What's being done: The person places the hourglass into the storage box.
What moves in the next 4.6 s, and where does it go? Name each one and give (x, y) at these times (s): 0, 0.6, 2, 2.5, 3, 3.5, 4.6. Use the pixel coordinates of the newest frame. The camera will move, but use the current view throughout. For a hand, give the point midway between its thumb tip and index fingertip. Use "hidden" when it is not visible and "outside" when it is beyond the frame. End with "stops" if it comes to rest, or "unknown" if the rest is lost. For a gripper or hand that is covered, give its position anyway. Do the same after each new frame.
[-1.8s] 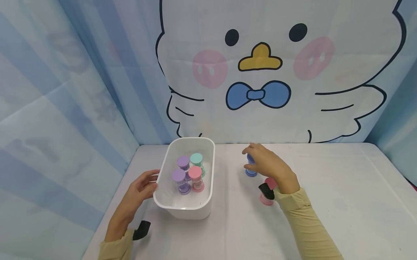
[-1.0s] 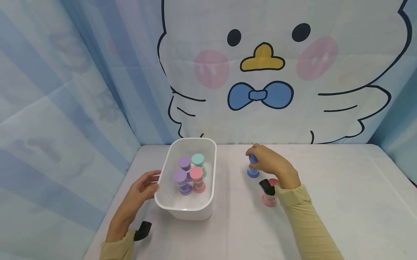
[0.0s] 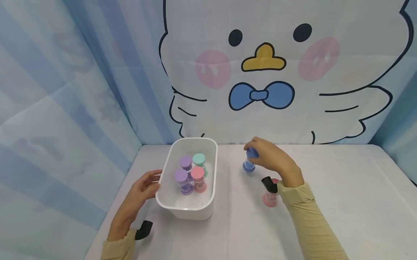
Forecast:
blue hourglass: (251, 160) (245, 158) (228, 157) (222, 158) (215, 161) (207, 166) (200, 180)
right hand: (248, 155) (243, 154) (226, 155) (220, 156) (214, 158) (205, 162) (197, 177)

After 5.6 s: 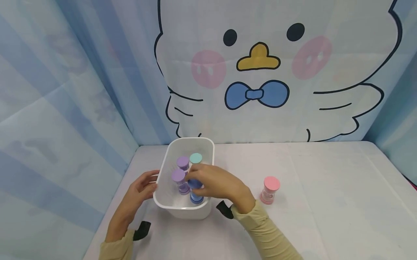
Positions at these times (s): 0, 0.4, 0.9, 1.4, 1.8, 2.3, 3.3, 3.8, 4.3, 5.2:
right hand: (191, 186) (191, 190) (191, 194) (191, 195) (191, 195) (190, 190) (213, 181) (229, 180) (245, 180) (262, 182)

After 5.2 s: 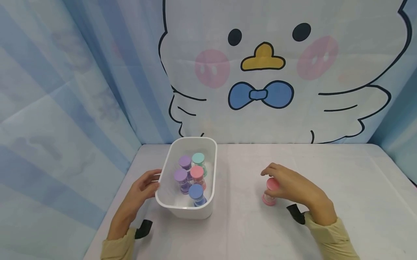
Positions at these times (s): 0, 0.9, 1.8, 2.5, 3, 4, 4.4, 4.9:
pink hourglass: (272, 191) (267, 186) (248, 169) (228, 166) (215, 167) (188, 182) (183, 185) (183, 191)
right hand: (265, 183) (265, 179) (247, 164) (227, 163) (214, 164) (186, 179) (181, 181) (181, 187)

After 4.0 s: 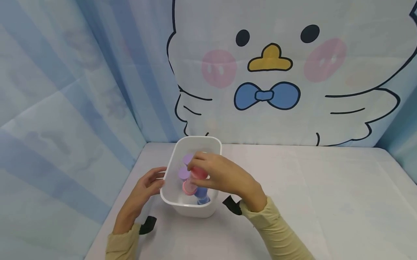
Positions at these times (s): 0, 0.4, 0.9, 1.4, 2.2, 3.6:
pink hourglass: (195, 180) (189, 183) (188, 189) (189, 193) (187, 194) (186, 195)
right hand: (192, 177) (186, 179) (186, 185) (184, 191) stops

